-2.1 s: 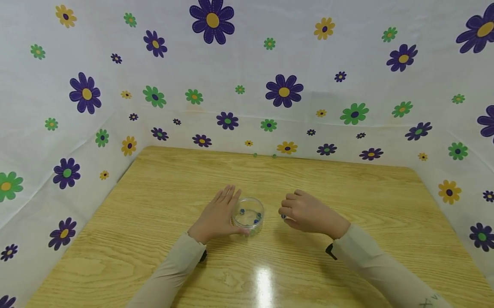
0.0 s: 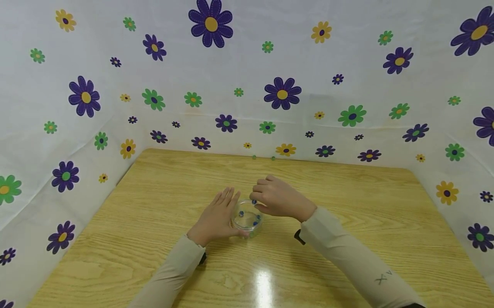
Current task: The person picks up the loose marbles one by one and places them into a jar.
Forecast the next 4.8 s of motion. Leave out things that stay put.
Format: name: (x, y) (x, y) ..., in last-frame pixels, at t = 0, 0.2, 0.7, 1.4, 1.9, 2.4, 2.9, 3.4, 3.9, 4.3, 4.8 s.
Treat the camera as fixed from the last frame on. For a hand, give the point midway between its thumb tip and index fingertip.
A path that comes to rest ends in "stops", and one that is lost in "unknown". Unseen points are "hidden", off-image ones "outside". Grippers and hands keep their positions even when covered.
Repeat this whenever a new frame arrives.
blue glass marble: (254, 202) (254, 201) (252, 203) (237, 214) stops
right hand: (246, 200) (246, 199) (244, 199) (247, 199) (252, 192) (257, 182) (260, 173) (263, 166) (267, 163) stops

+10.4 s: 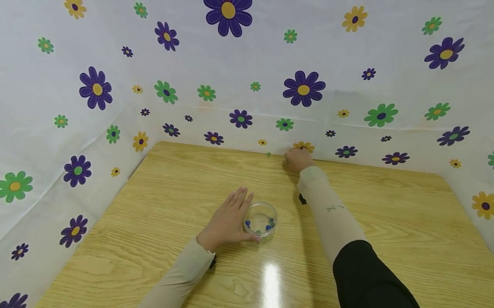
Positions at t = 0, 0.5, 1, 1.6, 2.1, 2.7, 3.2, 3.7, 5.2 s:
green glass marble: hidden hidden (290, 161) (291, 168) (289, 175) (278, 187) (273, 197) (269, 203) (264, 215)
right hand: (278, 161) (282, 159) (281, 159) (280, 166) (278, 173) (268, 185) (263, 194) (260, 198) (266, 174)

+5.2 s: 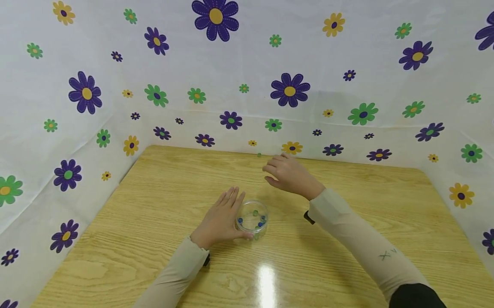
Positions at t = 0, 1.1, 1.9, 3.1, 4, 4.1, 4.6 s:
right hand: (256, 173) (256, 158) (258, 153) (255, 155) (252, 157) stops

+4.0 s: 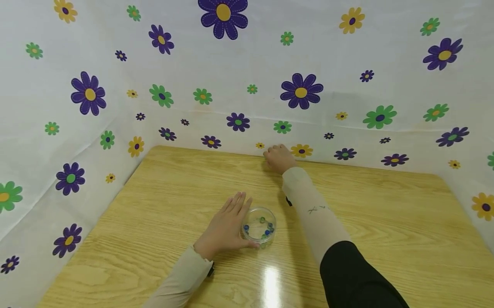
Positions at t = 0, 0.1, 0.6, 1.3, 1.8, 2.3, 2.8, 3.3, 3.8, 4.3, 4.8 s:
right hand: (259, 160) (258, 160) (258, 160) (257, 160) (257, 160) (258, 161) (261, 162) (261, 159) (265, 162) (267, 166) (264, 174)

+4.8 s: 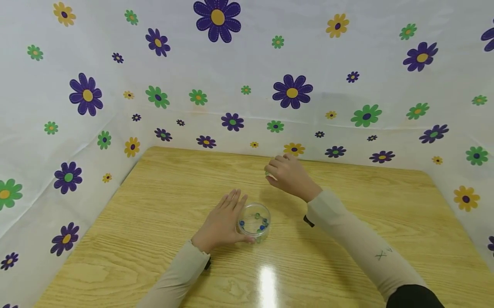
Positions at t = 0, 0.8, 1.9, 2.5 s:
green glass marble: (268, 175) (264, 194) (256, 211) (247, 226)
right hand: (258, 172) (254, 191) (250, 205) (255, 202)

